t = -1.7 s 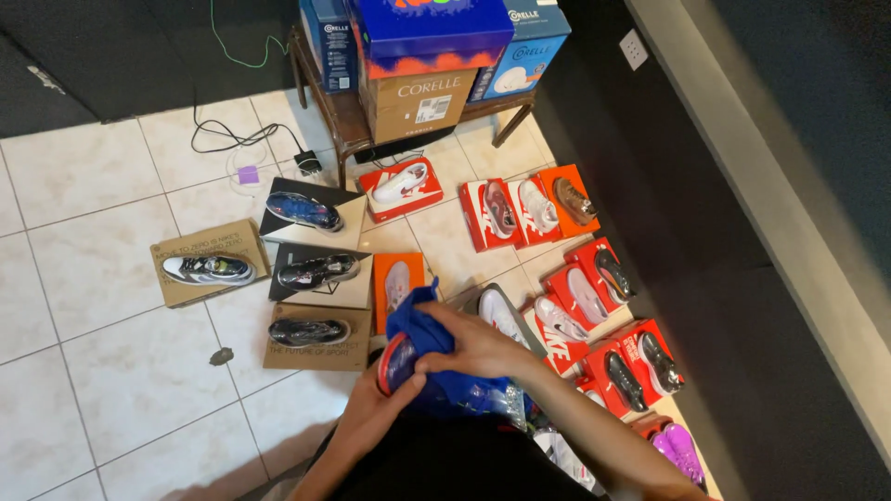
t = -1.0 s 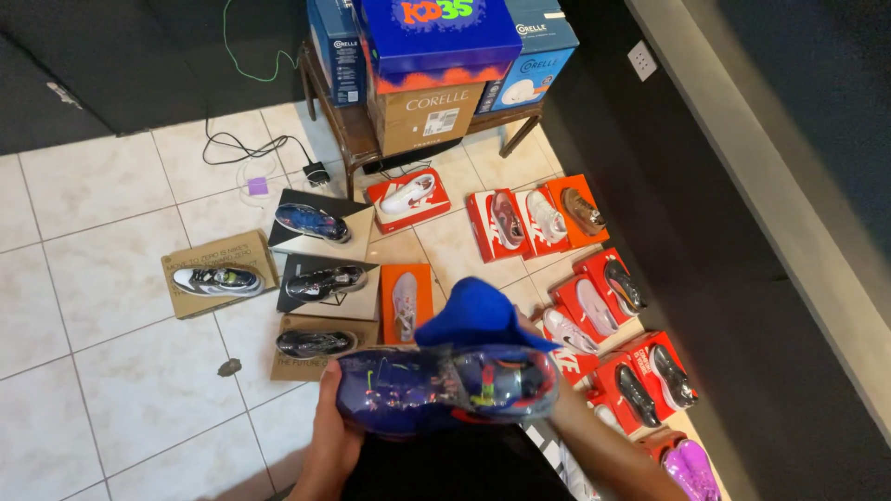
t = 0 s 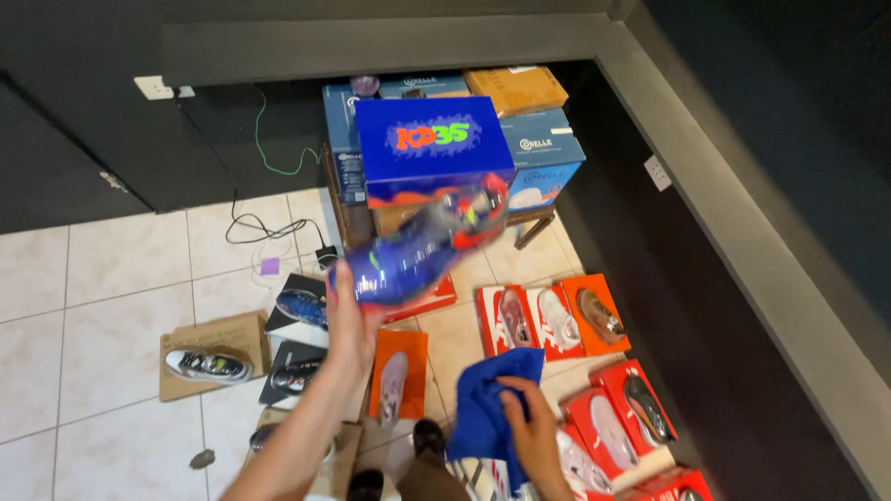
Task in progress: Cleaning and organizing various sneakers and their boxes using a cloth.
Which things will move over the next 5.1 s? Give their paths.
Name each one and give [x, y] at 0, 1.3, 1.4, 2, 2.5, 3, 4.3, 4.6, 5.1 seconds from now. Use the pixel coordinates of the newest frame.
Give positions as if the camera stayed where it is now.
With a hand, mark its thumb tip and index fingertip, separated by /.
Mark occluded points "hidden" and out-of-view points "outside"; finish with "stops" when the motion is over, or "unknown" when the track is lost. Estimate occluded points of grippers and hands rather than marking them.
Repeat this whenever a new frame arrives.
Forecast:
blue cloth: [494, 404] [503, 223] [502, 219] [473, 425] outside outside outside outside outside
blue and red sneaker in plastic wrap: [420, 246] [433, 133] [433, 133] hidden hidden hidden hidden hidden hidden
left hand: [343, 269]/[347, 260] [368, 218]/[350, 214] [361, 259]/[353, 260] [449, 423]/[434, 416] outside outside outside outside [284, 420]/[264, 417]
right hand: [503, 398]/[500, 380] [496, 203]/[507, 172] [501, 202]/[515, 177] [495, 390]/[485, 387] [462, 481]/[457, 498] outside outside outside outside

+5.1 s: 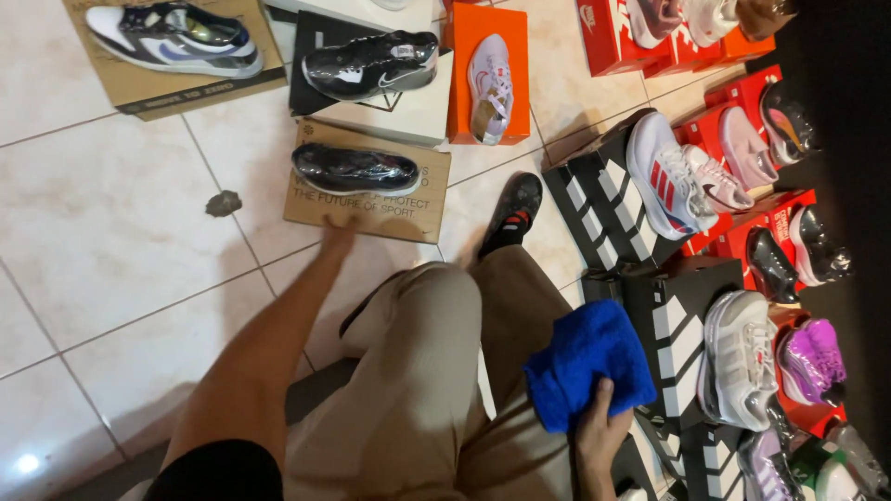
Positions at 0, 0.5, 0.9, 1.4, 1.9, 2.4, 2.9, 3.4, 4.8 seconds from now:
blue cloth: [590, 365] [592, 361] [580, 358] [604, 352] [377, 423] [397, 397] [519, 376] [535, 369] [516, 300]
black white-soled sneaker in plastic wrap: [355, 170] [360, 150] [400, 169] [419, 193] [486, 452] [494, 445] [424, 430] [421, 413] [433, 138]
left hand: [356, 217]/[324, 215] [282, 140]/[282, 157] [335, 178]/[337, 183] [356, 203]/[342, 196] [351, 397]/[334, 365] [361, 394]/[364, 361] [357, 393]/[366, 359] [339, 382]/[362, 351] [375, 156]/[365, 147]
right hand: [607, 382]/[596, 391] [606, 388]/[626, 376] [595, 382]/[588, 383] [615, 381]/[612, 376] [359, 463]/[338, 416] [375, 438]/[355, 404] [465, 397]/[490, 362] [484, 423]/[511, 365] [546, 306]/[526, 306]

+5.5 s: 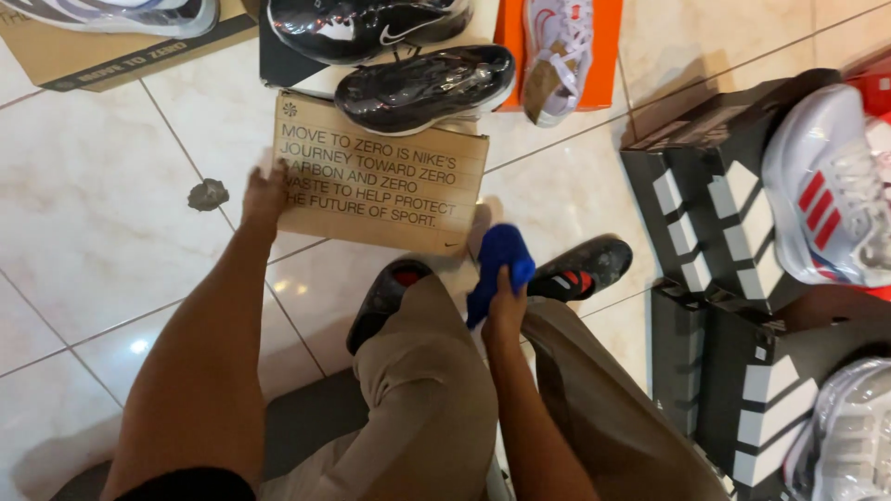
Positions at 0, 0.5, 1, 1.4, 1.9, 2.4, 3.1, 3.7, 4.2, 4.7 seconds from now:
blue cloth: [501, 267] [515, 240] [525, 241] [552, 265] outside outside outside outside outside [649, 455]
brown Move to Zero shoebox: [379, 174] [395, 228] [400, 229] [414, 248] [365, 417] outside outside outside outside [242, 268]
left hand: [291, 166]/[261, 169] [316, 231]/[321, 250] [308, 254]/[333, 264] [323, 291]/[329, 286] outside/[156, 441] outside outside outside/[272, 499] outside/[252, 484] [205, 325]/[184, 297]
right hand: [500, 267]/[506, 266] [498, 244]/[509, 244] [505, 225]/[517, 238] [537, 252]/[552, 257] outside outside/[561, 497] outside outside outside outside/[682, 470]

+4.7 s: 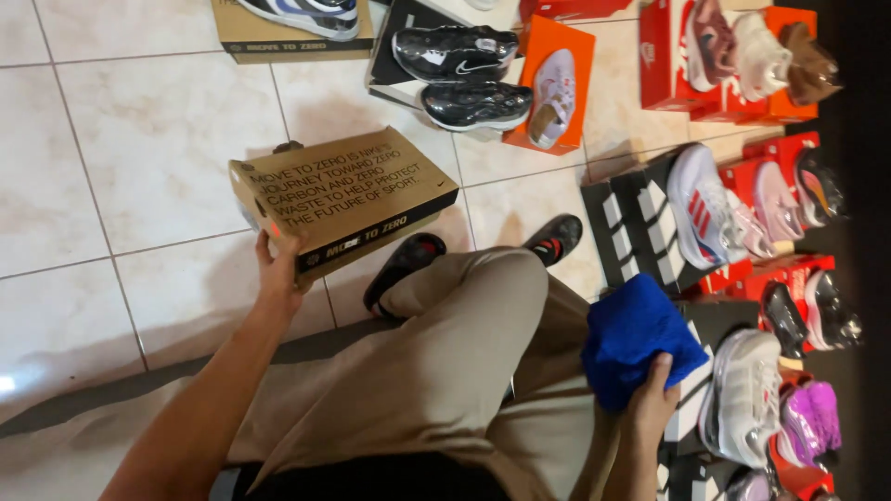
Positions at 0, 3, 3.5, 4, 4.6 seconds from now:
blue cloth: [638, 341] [627, 313] [619, 258] [497, 207] [601, 248]
black white-soled sneaker in plastic wrap: [476, 104] [239, 239] [178, 255] stops
brown Move to Zero shoebox: [345, 198] [235, 235] [188, 260] stops
left hand: [302, 240]/[268, 227] [331, 238]/[323, 223] [371, 181]/[362, 174] [442, 277]/[434, 235] [468, 308]/[465, 275]
right hand: [668, 361]/[658, 352] [655, 331]/[656, 318] [643, 277]/[636, 275] [517, 216]/[525, 222] [625, 266]/[609, 277]

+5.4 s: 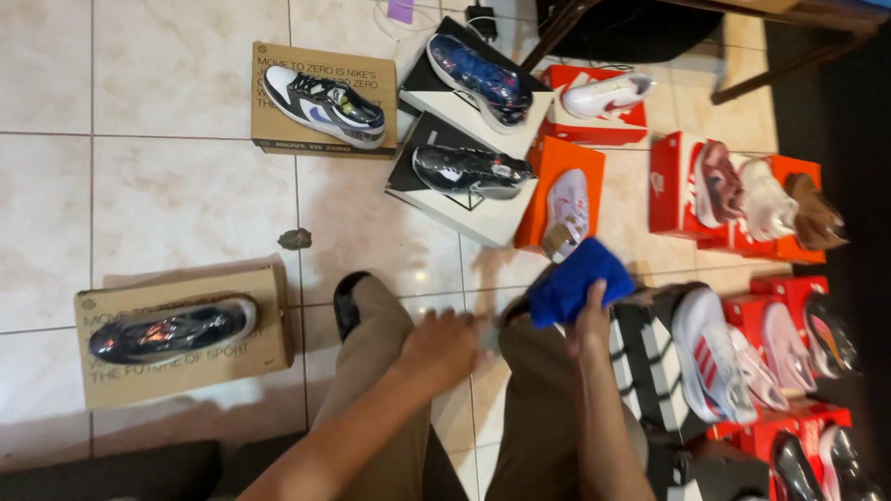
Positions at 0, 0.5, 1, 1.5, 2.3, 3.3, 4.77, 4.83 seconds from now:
blue cloth: [578, 283] [516, 152] [527, 185] [551, 255] [458, 381] [523, 275] [493, 150] [517, 162]
black Nike sneaker with white swoosh: [472, 171] [469, 163] [480, 189] [452, 257] [354, 427] [429, 346] hidden hidden
left hand: [484, 353]/[482, 322] [438, 175]/[422, 155] [462, 154]/[436, 164] [415, 223]/[402, 205] [198, 425]/[244, 378] [285, 306]/[306, 286] unknown
right hand: [602, 267]/[602, 282] [497, 164]/[520, 155] [516, 176]/[537, 191] [516, 270]/[544, 250] [500, 407]/[483, 383] [533, 276]/[542, 285] [467, 178]/[483, 155] [486, 173]/[510, 152]

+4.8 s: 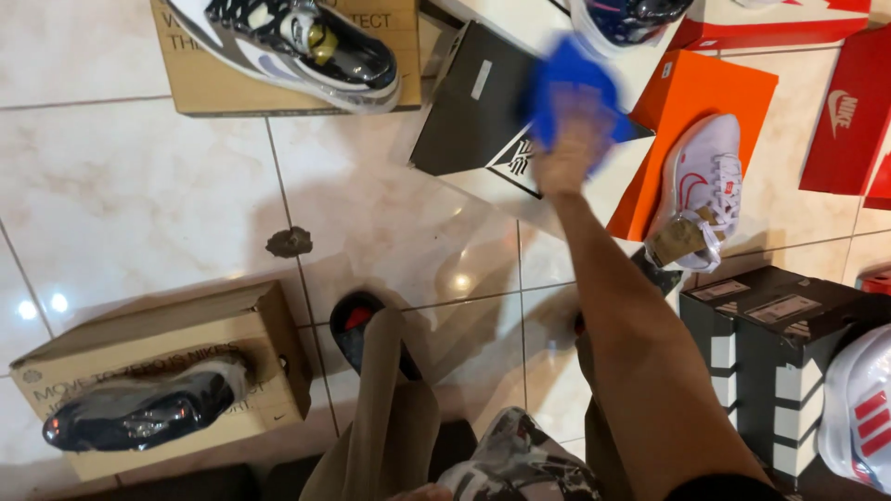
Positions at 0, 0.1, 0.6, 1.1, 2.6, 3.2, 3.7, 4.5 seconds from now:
blue cloth: [574, 100] [607, 119] [604, 174] [457, 195] [509, 273] [340, 253] [511, 343] [414, 294]
black Nike sneaker with white swoosh: hidden hidden hidden [533, 489] [410, 240] [127, 204] stops
black and white shoebox with triangle logo: [526, 142] [525, 147] [521, 178] [531, 200] [413, 237] [149, 253] stops
white and black sneaker with blue swoosh: [290, 45] [290, 45] [290, 45] [290, 45] [290, 45] [290, 45] [357, 122] [385, 294]
brown Move to Zero shoebox: [288, 56] [288, 56] [288, 56] [288, 56] [288, 56] [288, 56] [310, 134] [418, 263]
right hand: [526, 140]/[556, 107] [555, 129]/[600, 102] [551, 192]/[596, 172] [442, 252]/[431, 197] [486, 275]/[524, 252] [360, 311]/[382, 269] [513, 358]/[516, 346] [418, 340]/[423, 268]

